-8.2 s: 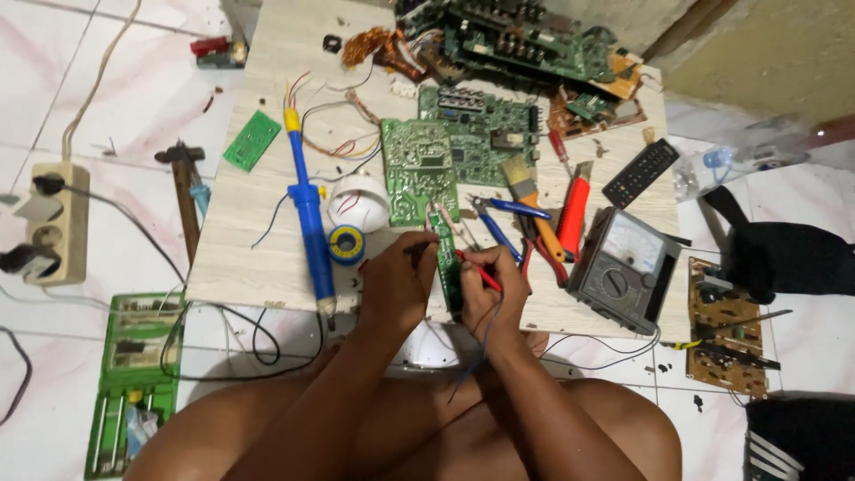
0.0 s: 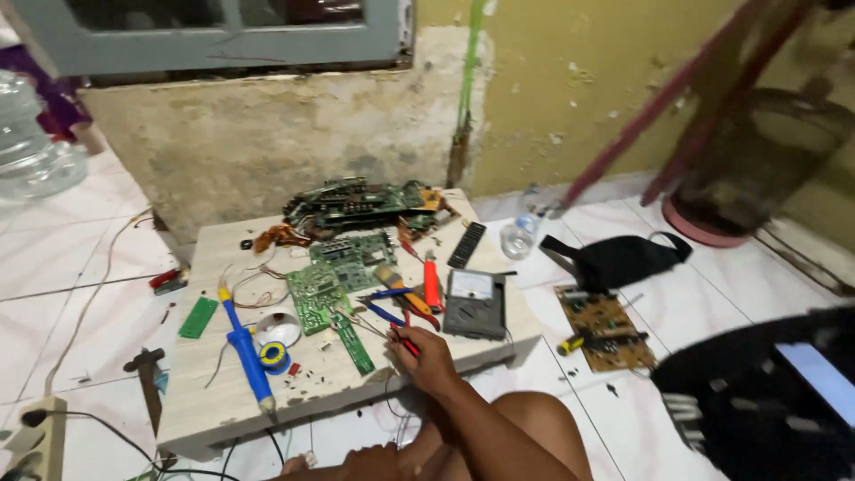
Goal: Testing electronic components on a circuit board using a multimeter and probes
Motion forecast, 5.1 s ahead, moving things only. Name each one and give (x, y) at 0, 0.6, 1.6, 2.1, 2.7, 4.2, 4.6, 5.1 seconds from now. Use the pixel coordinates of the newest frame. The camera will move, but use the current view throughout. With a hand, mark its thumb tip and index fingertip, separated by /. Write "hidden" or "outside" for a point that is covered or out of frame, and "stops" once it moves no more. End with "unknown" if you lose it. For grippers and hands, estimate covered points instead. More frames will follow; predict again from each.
red multimeter probe: (407, 345) (392, 343) (355, 321) (349, 333) (343, 329) (351, 339) stops
black multimeter probe: hidden hidden (280, 350) (296, 350) (299, 334) (303, 343) stops
left hand: (414, 471)/(387, 460) (388, 470)/(391, 465) (295, 338)/(299, 332) (307, 337)/(315, 333) (313, 336)/(312, 328) stops
right hand: (395, 348)/(394, 335) (378, 347)/(373, 333) (348, 321)/(342, 317) (333, 332)/(330, 327) (326, 346)/(333, 324) (339, 340)/(337, 336) stops

